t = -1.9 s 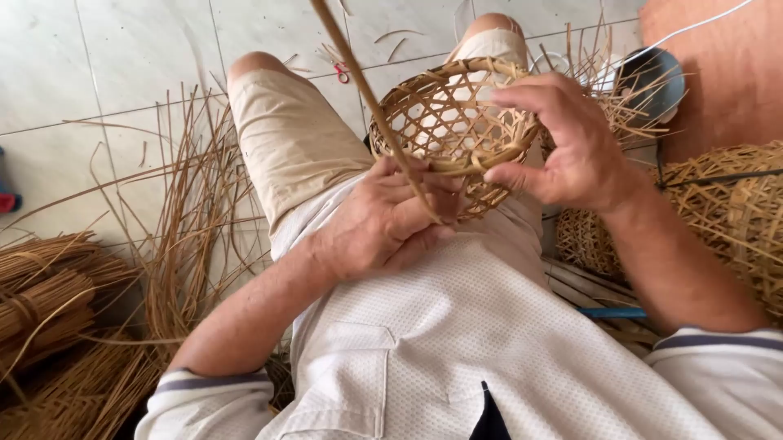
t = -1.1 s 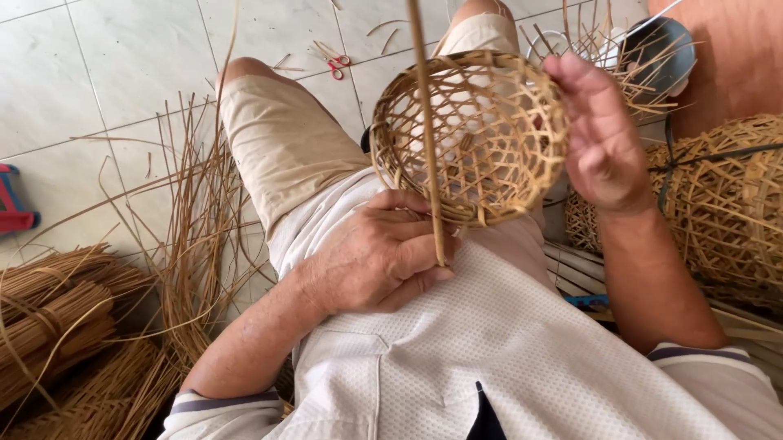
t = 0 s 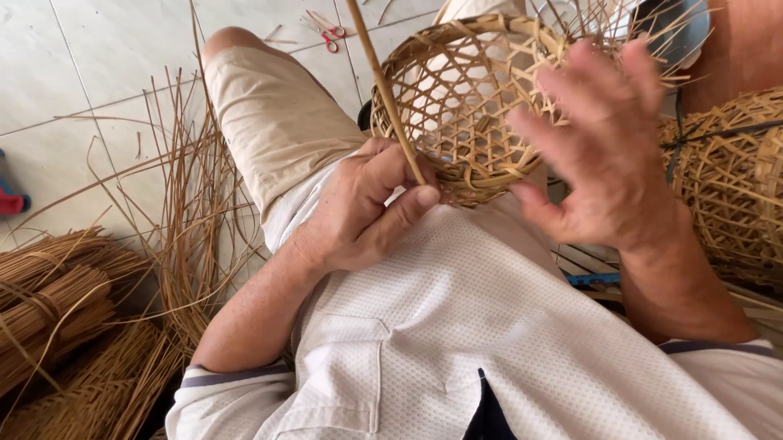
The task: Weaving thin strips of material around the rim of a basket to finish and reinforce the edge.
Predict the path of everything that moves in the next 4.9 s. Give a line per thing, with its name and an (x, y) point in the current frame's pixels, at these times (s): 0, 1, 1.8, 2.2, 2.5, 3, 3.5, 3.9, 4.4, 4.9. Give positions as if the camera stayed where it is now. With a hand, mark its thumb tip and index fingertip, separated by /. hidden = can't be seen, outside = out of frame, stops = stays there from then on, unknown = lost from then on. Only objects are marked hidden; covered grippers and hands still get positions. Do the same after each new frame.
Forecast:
small round woven basket with rim: (471, 110) (463, 107) (446, 119) (439, 114) (437, 116) (433, 111) (428, 120) (428, 118) (434, 112) (438, 117)
long thin rattan strip: (384, 92) (385, 80) (428, 77) (238, 133) (313, 70) (401, 45) (501, 17) (507, 16) (553, 39) (565, 55)
left hand: (434, 196)/(430, 195) (446, 183)/(449, 182) (460, 130)/(439, 127) (445, 170)/(424, 156) (430, 128)/(407, 131) (455, 125)/(421, 114) (480, 101)/(455, 105) (492, 132)/(460, 128) (474, 169)/(456, 145) (448, 179)/(440, 137)
right hand: (501, 175)/(506, 107) (482, 176)/(487, 148) (480, 158)/(478, 143) (481, 154)/(477, 130) (472, 145)/(456, 77) (442, 135)/(469, 113) (511, 65)/outside (486, 28)/(475, 61) (537, 44)/(509, 82) (571, 37)/(543, 78)

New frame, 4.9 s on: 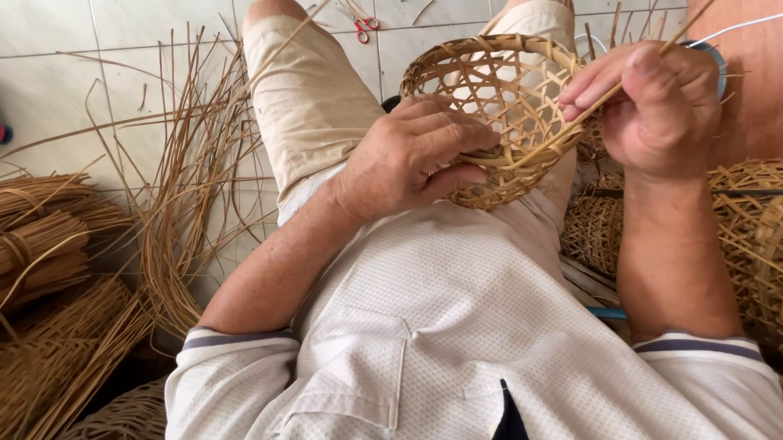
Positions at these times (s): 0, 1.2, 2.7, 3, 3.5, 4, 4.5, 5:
small round woven basket with rim: (492, 120) (496, 114) (500, 125) (503, 124) (481, 129) (471, 123) (467, 130) (455, 126)
long thin rattan strip: (624, 83) (645, 110) (654, 192) (649, 197) (635, 172) (588, 141) (570, 120) (553, 105)
left hand: (488, 182)/(489, 140) (518, 198)/(508, 163) (442, 227)/(444, 197) (454, 226)/(434, 190) (435, 239)/(419, 197) (376, 107)/(388, 112) (343, 156)/(352, 141) (362, 149)/(359, 141)
right hand: (636, 66)/(596, 102) (632, 117)/(594, 146) (478, 237)/(523, 214) (484, 239)/(521, 215) (471, 250)/(514, 231) (472, 246)/(515, 216) (467, 242)/(503, 217) (462, 236)/(498, 214)

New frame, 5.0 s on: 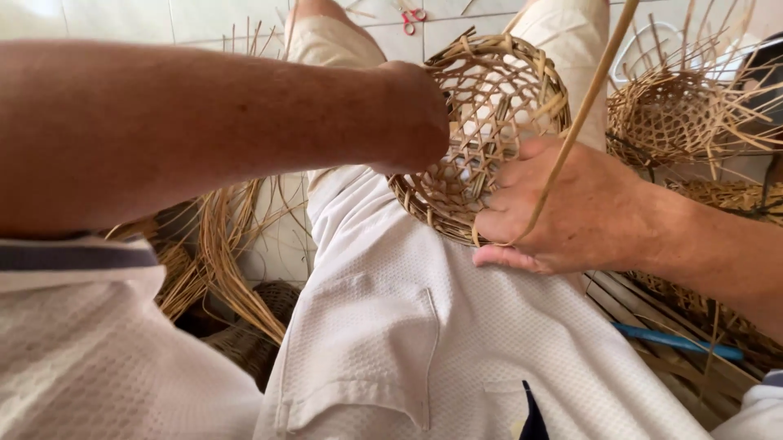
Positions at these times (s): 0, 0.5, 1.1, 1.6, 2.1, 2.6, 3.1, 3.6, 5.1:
small round woven basket with rim: (477, 138) (472, 146) (482, 132) (507, 118) (506, 107) (511, 107) (533, 107) (524, 98) (536, 103)
long thin rattan strip: (580, 122) (458, 162) (510, 169) (597, 155) (608, 123) (633, 131) (668, 136) (574, 102) (456, 75)
left hand: (384, 155)/(383, 147) (370, 182)/(391, 163) (386, 161)/(411, 159) (405, 75)/(433, 61) (517, 210)/(508, 164) (528, 198)/(533, 162) (522, 197)/(529, 149) (559, 224)/(519, 168) (538, 154)/(537, 157)
right hand: (475, 249)/(515, 229) (471, 249)/(513, 226) (474, 244)/(501, 209) (498, 231)/(545, 209) (532, 171)/(585, 186) (574, 151)/(565, 170) (626, 150)/(593, 162) (529, 140)/(558, 159) (561, 155)/(556, 140)

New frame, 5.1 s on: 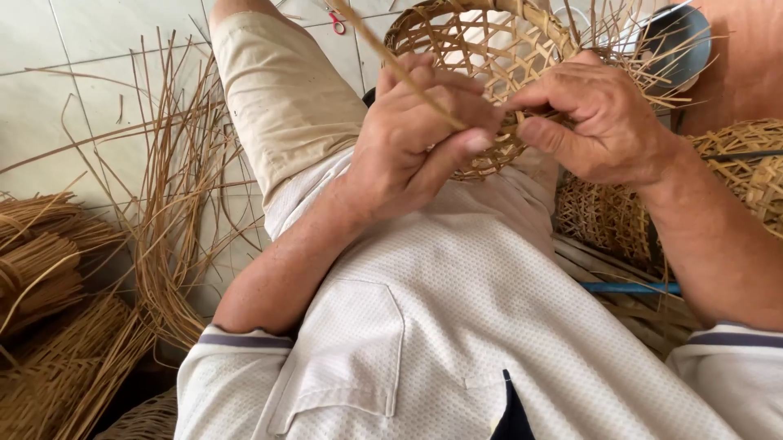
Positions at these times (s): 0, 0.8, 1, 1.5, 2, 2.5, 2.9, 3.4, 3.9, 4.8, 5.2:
small round woven basket with rim: (483, 88) (483, 85) (482, 85) (492, 77) (485, 98) (474, 102) (482, 101) (473, 110) (480, 105) (451, 87) (451, 93)
long thin rattan strip: (401, 71) (451, 63) (457, 59) (456, 60) (454, 65) (476, 60) (472, 84) (484, 108) (404, 20) (384, 51) (375, 88)
left hand: (495, 138)/(494, 141) (454, 31)/(445, 59) outside/(452, 27) outside/(441, 31) (448, 1)/(442, 27) outside/(464, 23) (478, 100)/(482, 69) (486, 94)/(474, 97) (471, 119)/(454, 120) (452, 161)/(433, 156) (445, 184)/(444, 175)
right hand: (515, 135)/(507, 121) (530, 131)/(521, 131) (547, 131)/(517, 105) (566, 106)/(536, 78) (509, 111)/(507, 108) (496, 122)/(530, 120) (499, 131)/(530, 120) (482, 155)/(511, 114) (503, 155)/(493, 95) (497, 175)/(496, 143) (487, 146)/(476, 137)

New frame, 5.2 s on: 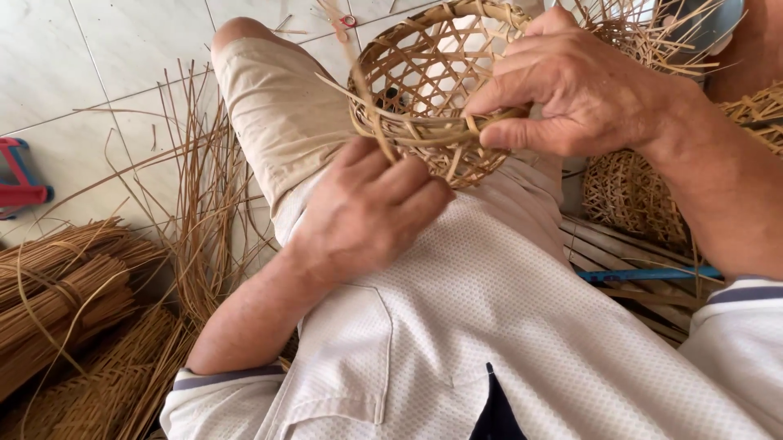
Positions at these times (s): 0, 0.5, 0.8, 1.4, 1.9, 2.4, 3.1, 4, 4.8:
long thin rattan strip: (365, 95) (414, 85) (415, 91) (394, 67) (490, 19) (463, 69) (457, 61) (488, 84) (514, 97)
left hand: (442, 183)/(439, 174) (461, 197)/(452, 196) (467, 207)/(449, 207) (479, 153)/(473, 152) (524, 124)/(517, 106) (495, 109)/(480, 94) (488, 113)/(491, 98) (471, 172)/(460, 145) (469, 174)/(472, 130)
right hand: (483, 142)/(472, 134) (475, 115)/(471, 99) (481, 141)/(487, 122) (478, 162)/(490, 152) (496, 163)/(480, 145) (508, 134)/(505, 111) (485, 155)/(485, 134) (496, 159)/(475, 113) (515, 110)/(564, 101)

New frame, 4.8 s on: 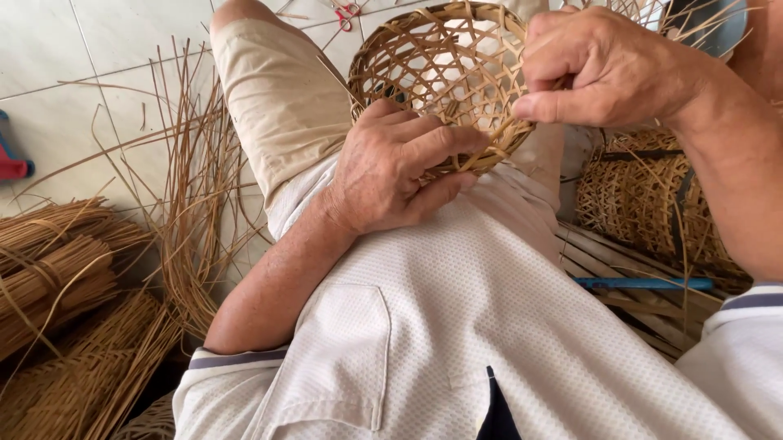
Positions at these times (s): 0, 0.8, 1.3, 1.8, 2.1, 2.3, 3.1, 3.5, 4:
small round woven basket with rim: (443, 92) (435, 96) (431, 106) (469, 106) (493, 126) (502, 118) (523, 113) (528, 86) (524, 91)
long thin rattan strip: (524, 104) (514, 97) (518, 58) (602, 89) (610, 146) (614, 142) (639, 129) hidden hidden
left hand: (475, 180)/(481, 136) (454, 182)/(466, 149) (430, 187)/(435, 159) (466, 215)/(484, 192) (477, 229)/(485, 211) (469, 217)/(474, 201) (498, 210)/(505, 194) (512, 170)/(519, 161) (525, 171)/(539, 155)
right hand: (524, 117)/(575, 110) (504, 113)/(516, 97) (555, 30)/(552, 29) (581, 14)/outside (470, 87)/(432, 9) (514, 51)/(472, 23) (515, 30)/(493, 17) (519, 6)/outside (536, 16)/(550, 30)

